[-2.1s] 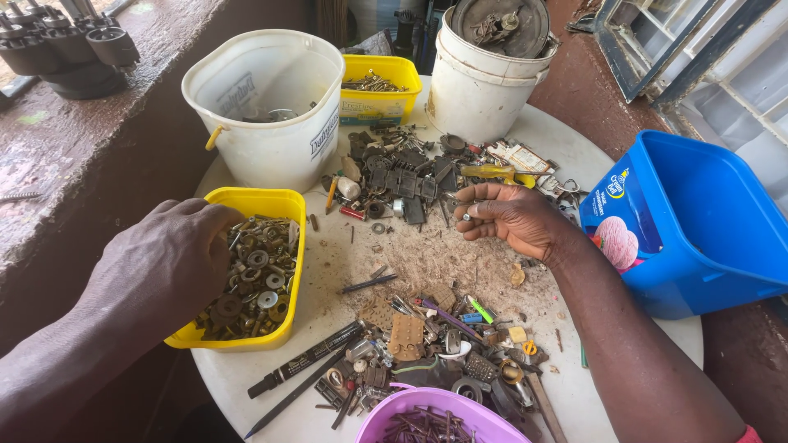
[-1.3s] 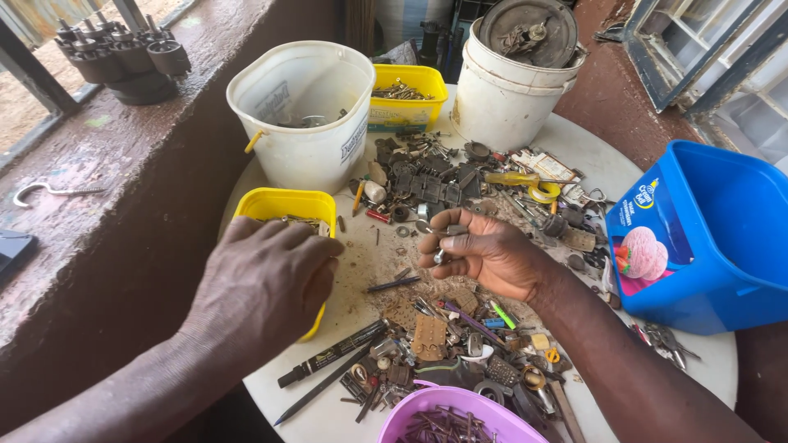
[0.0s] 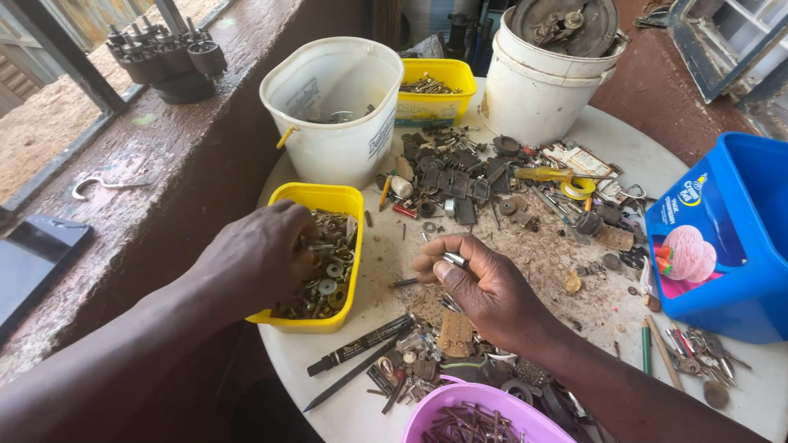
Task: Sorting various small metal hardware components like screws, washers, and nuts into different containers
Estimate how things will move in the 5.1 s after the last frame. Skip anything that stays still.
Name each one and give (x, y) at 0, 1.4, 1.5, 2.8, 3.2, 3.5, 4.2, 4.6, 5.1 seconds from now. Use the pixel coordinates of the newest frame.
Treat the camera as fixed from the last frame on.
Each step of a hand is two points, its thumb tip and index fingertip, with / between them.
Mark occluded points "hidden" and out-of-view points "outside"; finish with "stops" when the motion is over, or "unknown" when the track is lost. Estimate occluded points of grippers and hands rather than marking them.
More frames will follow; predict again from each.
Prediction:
bent metal clip: (430, 229) (462, 207) (468, 197) hidden hidden hidden hidden hidden hidden
silver metal sleeve: (451, 207) hidden hidden hidden (488, 218) (395, 278) hidden hidden hidden
left hand: (317, 256)/(307, 240) (300, 248)/(312, 226) (301, 248)/(312, 225) (309, 219)/(319, 195) (336, 237)/(348, 195) (396, 302)/(410, 240) (335, 250)/(342, 205) (328, 243)/(335, 213) (307, 233)/(307, 205)
right hand: (442, 267)/(424, 254) (475, 205)/(457, 203) (481, 195)/(460, 193) (503, 224)/(485, 201) (491, 199)/(470, 211) (403, 287)/(398, 281) (657, 190)/(623, 183) (739, 178)/(713, 154) (536, 220)/(525, 210)

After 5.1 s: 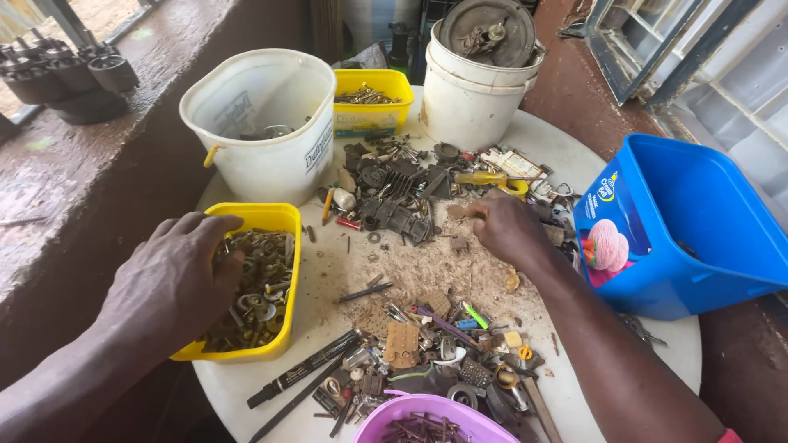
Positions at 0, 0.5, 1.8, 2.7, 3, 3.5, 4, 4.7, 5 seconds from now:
short brown pencil: hidden hidden hidden (535, 237) (566, 258) hidden hidden (576, 328) (576, 328)
brown coin: (456, 212) (456, 212) (456, 212) (456, 212) (456, 212) (456, 212) (523, 253) (646, 328) (635, 355)
left hand: (237, 256)/(237, 226) (239, 259)/(243, 235) (233, 247)/(247, 228) (230, 267)/(252, 246) (229, 264)/(251, 243) (233, 267)/(253, 245) (231, 264)/(253, 242) stops
right hand: (476, 223)/(466, 213) (679, 166)/(671, 151) (389, 190)/(375, 184) (548, 262)/(544, 242) (576, 282)/(567, 259) (569, 311)/(564, 306) (442, 216)/(450, 220) (645, 323)/(647, 311) (627, 347)/(624, 340)

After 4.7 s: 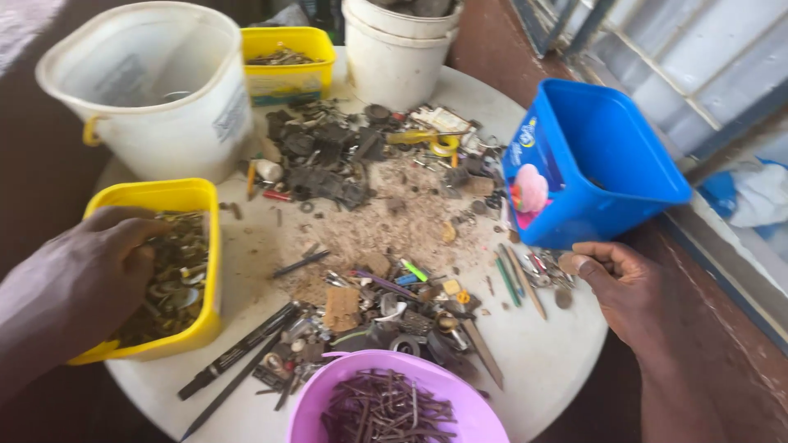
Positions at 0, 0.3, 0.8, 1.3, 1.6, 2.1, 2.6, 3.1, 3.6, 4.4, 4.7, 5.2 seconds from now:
brown coin: (570, 262) (562, 289) hidden hidden hidden hidden (557, 279) stops
flat gray metal plate: hidden hidden hidden (428, 208) (372, 277) (360, 324) hidden hidden hidden hidden hidden hidden
small metal lock part: hidden hidden hidden hidden hidden hidden (445, 170) (428, 175) (435, 173) (543, 257) (558, 262) (543, 257)
left hand: (144, 254)/(168, 227) (144, 260)/(166, 228) (149, 255)/(171, 230) (165, 258)/(183, 229) (163, 260)/(188, 229) (147, 242)/(173, 214) (163, 258)/(189, 231) (168, 269)/(198, 238) stops
right hand: (570, 259)/(572, 248) (557, 283)/(554, 277) (449, 196)/(465, 202) (422, 207)/(434, 212) (392, 272)/(383, 269) (377, 313)/(367, 305) (310, 196)/(300, 195) (424, 186)/(430, 169) (441, 177)/(436, 168) (536, 265)/(553, 257) (529, 244)/(536, 247) (483, 136)/(469, 128)

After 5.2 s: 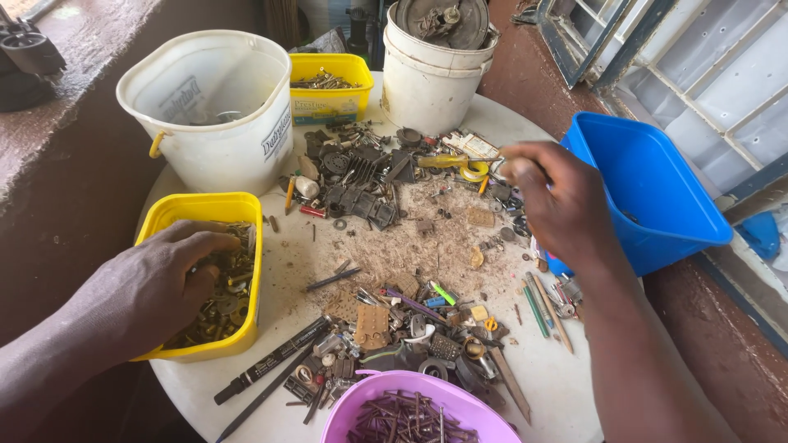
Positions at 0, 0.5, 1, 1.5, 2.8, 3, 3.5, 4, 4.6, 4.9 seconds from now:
yellow-handled screwdriver: (443, 161) (443, 161) (443, 161) (443, 161) (633, 135) (608, 181) stops
yellow tape spool: (474, 171) (474, 171) (474, 171) (474, 171) (474, 171) (474, 171) (458, 182) (447, 192) (477, 159) (655, 97)
right hand: (519, 164)/(504, 155) (481, 180)/(469, 172) (459, 187)/(453, 178) (481, 176)/(467, 159) (686, 172)/(670, 148) (651, 172)/(670, 137) (464, 197)/(455, 176) (457, 178)/(445, 185) (495, 135)/(477, 143) (693, 88)/(689, 83)

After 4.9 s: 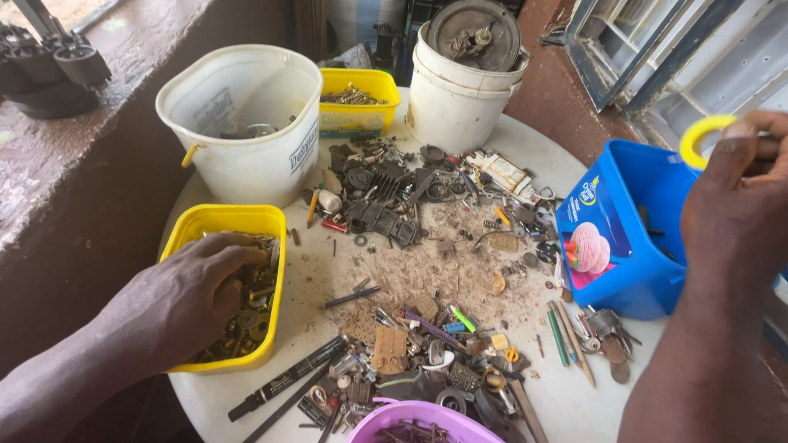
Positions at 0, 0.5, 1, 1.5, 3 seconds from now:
right hand: (746, 128)/(742, 123) (519, 198)/(494, 186) (477, 219)/(468, 210) (499, 214)/(479, 199) (465, 230)/(454, 223)

